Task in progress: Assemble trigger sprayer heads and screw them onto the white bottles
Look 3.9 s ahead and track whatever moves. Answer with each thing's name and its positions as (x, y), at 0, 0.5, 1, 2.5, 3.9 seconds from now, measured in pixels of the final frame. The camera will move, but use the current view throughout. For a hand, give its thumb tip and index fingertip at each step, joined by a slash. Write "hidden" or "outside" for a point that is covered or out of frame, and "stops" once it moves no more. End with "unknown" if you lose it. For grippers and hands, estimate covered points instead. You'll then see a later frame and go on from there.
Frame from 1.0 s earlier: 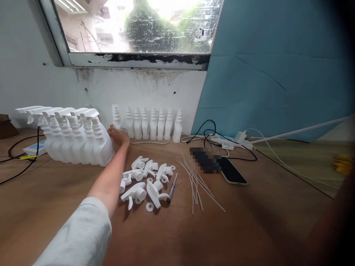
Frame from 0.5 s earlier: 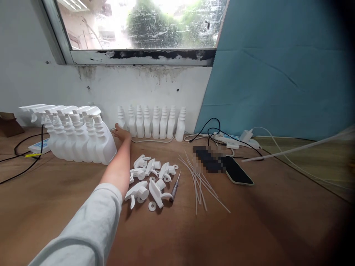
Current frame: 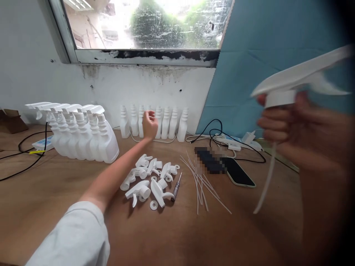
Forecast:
white trigger sprayer head: hidden (176, 186) (165, 221) (166, 224) (162, 222)
thin plastic dip tube: hidden (239, 233) (219, 201) stops
clear-handled screwdriver: (177, 188) (177, 188) (177, 188) (210, 248) (202, 235)
left hand: (154, 119)/(154, 114) (164, 165)/(181, 187) (164, 209)/(175, 202) (166, 209)/(167, 208) (164, 205)/(164, 206)

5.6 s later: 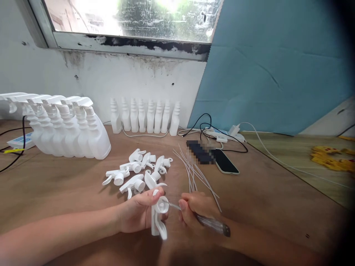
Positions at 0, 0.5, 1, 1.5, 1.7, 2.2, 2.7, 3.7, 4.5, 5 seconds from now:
clear-handled screwdriver: (202, 219) (204, 214) (202, 203) (201, 219) (199, 207) (196, 195) (202, 214) (199, 222) (200, 213) (198, 202)
left hand: (160, 193)/(159, 198) (162, 193)/(161, 197) (163, 193)/(164, 196) (163, 193)/(163, 195) (162, 193)/(163, 195) (161, 192)/(162, 195) (163, 198)/(160, 197) (163, 194)/(160, 195) (159, 198)/(158, 196) (162, 201)/(160, 200)
right hand: (182, 197)/(189, 218) (184, 194)/(191, 220) (182, 191)/(195, 213) (182, 200)/(198, 218) (181, 193)/(192, 214) (177, 188)/(187, 205) (180, 198)/(189, 219) (180, 206)/(190, 220) (178, 198)/(186, 216) (178, 194)/(190, 214)

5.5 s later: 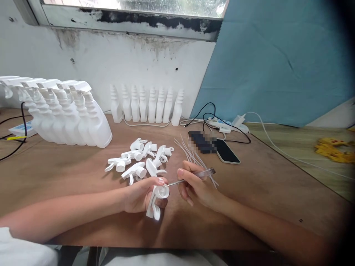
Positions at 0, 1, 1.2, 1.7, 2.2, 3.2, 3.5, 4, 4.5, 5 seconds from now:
white trigger sprayer head: (157, 200) (156, 193) (156, 192) (159, 195) (146, 147) (138, 142) stops
clear-handled screwdriver: (192, 177) (181, 171) (185, 169) (183, 159) (182, 164) (174, 166) stops
white plastic bottle: (98, 123) (98, 123) (98, 123) (98, 123) (98, 123) (98, 123) (98, 123) (102, 126) (122, 131) (174, 135)
white trigger sprayer head: (80, 88) (80, 88) (80, 88) (80, 88) (80, 88) (80, 88) (78, 88) (86, 91) (119, 85) (205, 56)
left hand: (164, 185)/(162, 187) (164, 173)/(166, 187) (164, 171)/(167, 184) (161, 179)/(164, 183) (151, 149)/(153, 141) (88, 97)/(65, 78) (81, 95)/(67, 82) (85, 96)/(78, 85) (117, 90)/(111, 75) (183, 114)/(175, 92)
right hand: (177, 171)/(189, 181) (174, 164)/(180, 179) (176, 164)/(179, 174) (179, 160)/(176, 158) (182, 166)/(174, 162) (182, 164)/(170, 160) (181, 164)/(170, 160) (181, 164)/(170, 161) (173, 141)/(169, 133) (199, 84)/(189, 90)

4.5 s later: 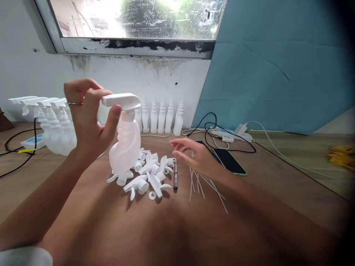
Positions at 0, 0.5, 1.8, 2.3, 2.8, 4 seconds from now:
white plastic bottle: (125, 146) (174, 149) (155, 160) (176, 123) (179, 124) (176, 126)
white trigger sprayer head: (123, 103) (199, 78) (319, 46) hidden hidden (161, 199)
thin plastic dip tube: hidden hidden (240, 101) hidden hidden (217, 193)
left hand: (121, 110)/(116, 97) (181, 130)/(174, 109) (150, 142)/(166, 146) (179, 126)/(173, 122) (185, 131)/(173, 125) (163, 184)/(172, 192)
right hand: (174, 153)/(170, 145) (194, 103)/(186, 108) (282, 72)/(323, 54) unknown

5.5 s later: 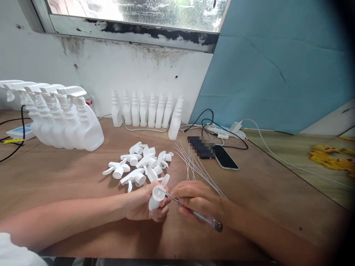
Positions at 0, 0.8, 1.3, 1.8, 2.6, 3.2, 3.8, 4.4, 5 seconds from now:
clear-handled screwdriver: (197, 213) (195, 193) (204, 205) (201, 211) (204, 219) (195, 185) (197, 186) (189, 173) (180, 173)
white trigger sprayer head: (158, 195) (158, 198) (159, 198) (160, 201) (161, 198) (159, 194) (160, 197) (163, 179) (143, 143)
small white washer: (159, 192) (158, 196) (159, 197) (161, 200) (162, 197) (162, 191) (162, 195) (164, 185) (167, 176)
left hand: (167, 186)/(162, 202) (172, 189)/(164, 202) (170, 190)/(162, 202) (171, 192)/(161, 204) (171, 189)/(162, 206) (166, 178)/(160, 203) (172, 189)/(169, 202) (171, 176)/(167, 177) (149, 146)/(142, 141)
right hand: (183, 207)/(181, 211) (186, 194)/(186, 197) (190, 203)/(188, 206) (187, 210)/(184, 215) (189, 215)/(188, 219) (187, 181)/(186, 189) (190, 184)/(191, 192) (189, 165)/(189, 172) (180, 172)/(175, 172)

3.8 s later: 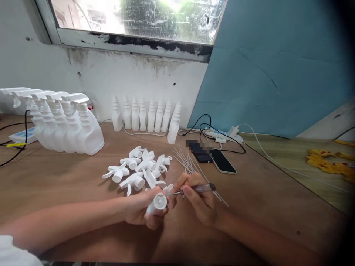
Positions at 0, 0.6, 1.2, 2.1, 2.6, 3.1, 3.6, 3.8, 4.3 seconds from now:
clear-handled screwdriver: (193, 190) (186, 177) (178, 178) (170, 176) stops
white trigger sprayer head: (159, 202) (162, 183) (142, 148) (137, 152) (137, 152) (137, 152) (137, 152) (137, 152) hidden
white bottle with trigger sprayer: (90, 130) (90, 130) (90, 130) (90, 130) (92, 129) (91, 129) (94, 127) (99, 122) (147, 122)
small white washer: (160, 201) (163, 190) (165, 181) stops
left hand: (170, 193)/(167, 207) (169, 180)/(165, 182) (148, 152)/(142, 146) (123, 135)/(117, 133) (102, 127)/(94, 124) (107, 133)/(97, 121) (110, 135)/(102, 125) (113, 128)/(105, 117) (137, 142)/(153, 131)
right hand: (186, 188)/(187, 195) (185, 170)/(186, 177) (178, 176)/(173, 177) (176, 176)/(166, 172) (187, 168)/(183, 169) (186, 171)/(182, 171) (185, 170)/(182, 171) (186, 169)/(182, 171) (179, 143)/(175, 133)

